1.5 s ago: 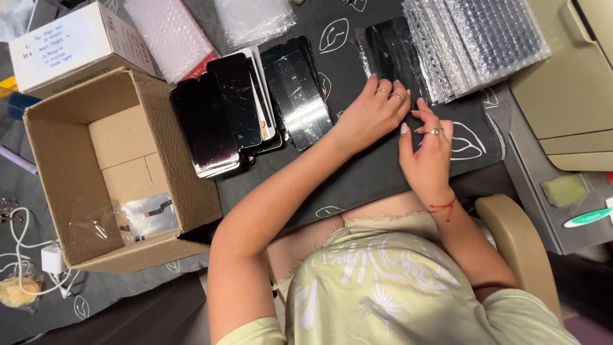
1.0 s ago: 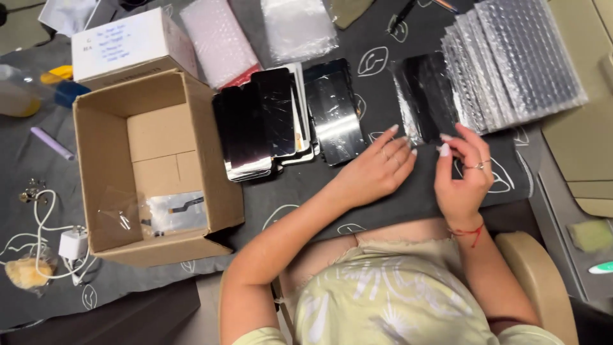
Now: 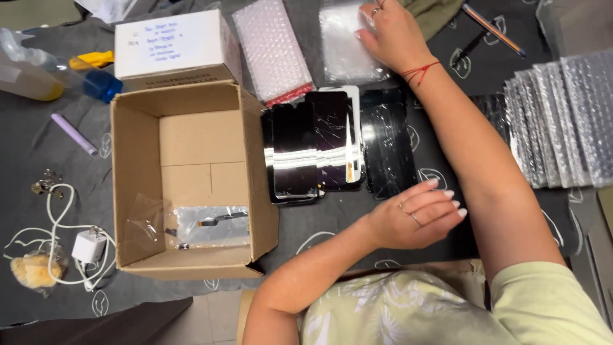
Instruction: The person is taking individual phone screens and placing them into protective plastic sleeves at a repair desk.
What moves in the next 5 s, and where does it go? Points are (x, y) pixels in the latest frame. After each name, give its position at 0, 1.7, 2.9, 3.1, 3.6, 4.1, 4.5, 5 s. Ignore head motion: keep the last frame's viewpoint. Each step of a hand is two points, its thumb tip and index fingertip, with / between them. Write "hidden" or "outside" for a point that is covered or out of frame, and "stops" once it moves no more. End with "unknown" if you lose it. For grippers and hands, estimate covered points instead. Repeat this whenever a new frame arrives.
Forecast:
cracked black phone screen with silver back: (388, 143) (388, 143) (388, 143) (388, 143) (388, 143) (388, 171) (418, 188) (468, 197)
clear plastic sleeve: (351, 43) (366, 12) (389, 148) (389, 134) (373, 133) (372, 132) (373, 134) (379, 138)
left hand: (448, 227)/(461, 215) (442, 205)/(449, 189) (388, 149)/(390, 129) (384, 146)/(383, 129) (375, 138)/(366, 120) (369, 135)/(361, 123) (369, 135)/(362, 123) (368, 137)/(365, 131)
right hand: (359, 33)/(365, 16) (418, 28)/(414, 26) (422, 163)/(410, 159) (452, 153)/(438, 148) (407, 189)/(408, 172) (407, 204)/(396, 188) (453, 220)/(432, 213) (515, 210)/(526, 205)

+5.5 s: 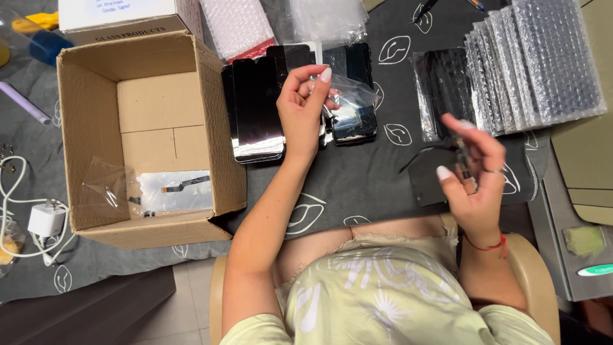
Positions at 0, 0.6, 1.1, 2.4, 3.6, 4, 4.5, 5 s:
cracked black phone screen with silver back: (443, 174) (427, 179) (422, 177) (383, 162) (389, 128) (392, 123) (380, 115) (379, 113)
clear plastic sleeve: (340, 81) (339, 82) (339, 82) (342, 85) (364, 80) (365, 80) (369, 90) (371, 96)
left hand: (327, 76)/(326, 72) (326, 76)/(324, 73) (326, 77)/(324, 71) (328, 79)/(326, 72) (360, 96)/(353, 76) (368, 108)/(362, 79) (379, 118)/(377, 84) (385, 135)/(391, 102)
right hand: (442, 169)/(455, 137) (446, 215)/(449, 133) (427, 179)/(430, 169) (405, 161)/(397, 146) (409, 123)/(409, 94) (421, 147)/(429, 92) (405, 146)/(421, 96) (413, 130)/(423, 107)

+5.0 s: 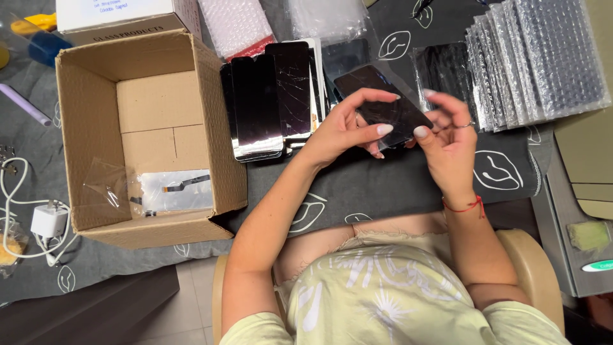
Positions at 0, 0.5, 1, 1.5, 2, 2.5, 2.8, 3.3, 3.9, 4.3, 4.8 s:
cracked black phone screen with silver back: (382, 107) (404, 123) (413, 147) (424, 126) (420, 127) (417, 152) (398, 172) (368, 180) (381, 184) (377, 174) (375, 177)
clear plastic sleeve: (374, 91) (405, 109) (408, 112) (415, 108) (422, 119) (424, 130) (413, 143) (395, 158) (406, 171) (402, 166) (394, 169)
left hand: (388, 131)/(394, 97) (394, 152)/(408, 146) (394, 146)/(415, 133) (387, 122)/(392, 112) (386, 121)/(392, 117) (385, 131)/(390, 127) (387, 135)/(385, 135) (395, 126)/(399, 122) (415, 156)/(426, 138) (401, 193)/(406, 157) (369, 198)/(358, 159)
right hand: (416, 125)/(426, 101) (417, 162)/(433, 148) (428, 155)/(441, 145) (433, 128)/(446, 117) (458, 121)/(463, 115) (478, 119)/(470, 117) (468, 105)/(456, 110) (449, 149)/(440, 153) (460, 169)/(456, 172) (461, 172)/(459, 175) (453, 172)/(455, 179)

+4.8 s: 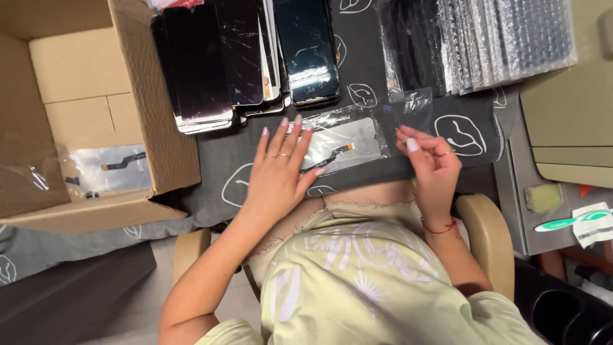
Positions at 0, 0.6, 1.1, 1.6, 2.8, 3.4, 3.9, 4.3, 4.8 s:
cracked black phone screen with silver back: (330, 149) (323, 149) (327, 145) (327, 151) (331, 185) (402, 102) (425, 48) (420, 42) (419, 39)
clear plastic sleeve: (350, 139) (324, 143) (324, 139) (325, 146) (330, 186) (400, 104) (430, 43) (428, 36) (412, 51)
left hand: (324, 170)/(312, 130) (318, 178)/(297, 130) (322, 187)/(328, 156) (322, 183)/(317, 152) (282, 165)/(297, 145) (375, 129)/(378, 120) (395, 65)/(397, 62) (401, 58)/(403, 55) (398, 66)/(386, 41)
right hand: (409, 141)/(411, 148) (347, 160)/(348, 159) (328, 176)/(326, 159) (362, 154)/(364, 138) (360, 182)/(356, 175) (416, 121)/(404, 132) (457, 112)/(444, 108) (455, 117)/(446, 114) (449, 119)/(442, 115)

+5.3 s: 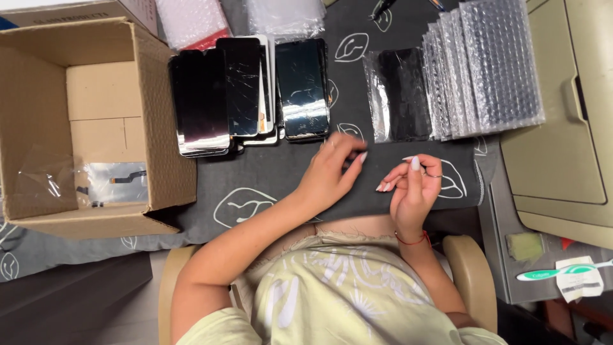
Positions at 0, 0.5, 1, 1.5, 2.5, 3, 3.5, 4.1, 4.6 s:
clear plastic sleeve: (285, 17) (285, 17) (285, 17) (285, 2) outside outside outside (229, 81) (232, 88)
left hand: (363, 158)/(365, 145) (350, 166)/(360, 163) (349, 168)/(361, 166) (352, 166)/(359, 163) (348, 165)/(349, 163) (344, 165)/(343, 165) (343, 166)/(347, 159) (265, 147)/(250, 128) (255, 149)/(244, 137)
right hand: (418, 163)/(413, 160) (328, 33)/(328, 28) (284, 24)/(281, 10) (286, 7)/(292, 7) outside unknown

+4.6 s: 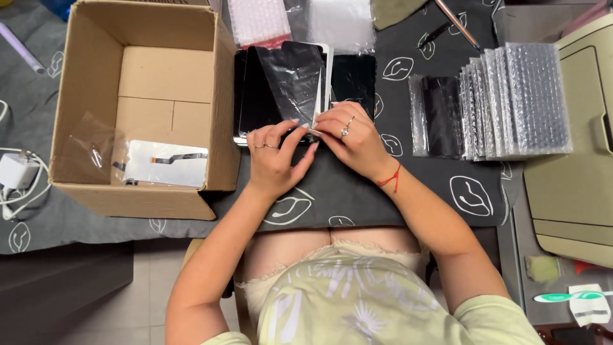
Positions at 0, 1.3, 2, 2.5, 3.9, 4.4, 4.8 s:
cracked black phone screen: (353, 84) (353, 84) (353, 84) (353, 84) (364, 91) (365, 87) (388, 89)
left hand: (312, 144)/(306, 131) (293, 131)/(288, 132) (303, 135)/(305, 131) (300, 133)/(290, 146) (299, 137)/(304, 132) stops
right hand: (317, 128)/(315, 128) (321, 122)/(319, 123) (350, 93)/(350, 94) (355, 93)/(384, 103) (371, 80)/(391, 88) (381, 77)/(380, 75) (395, 90)/(376, 84)

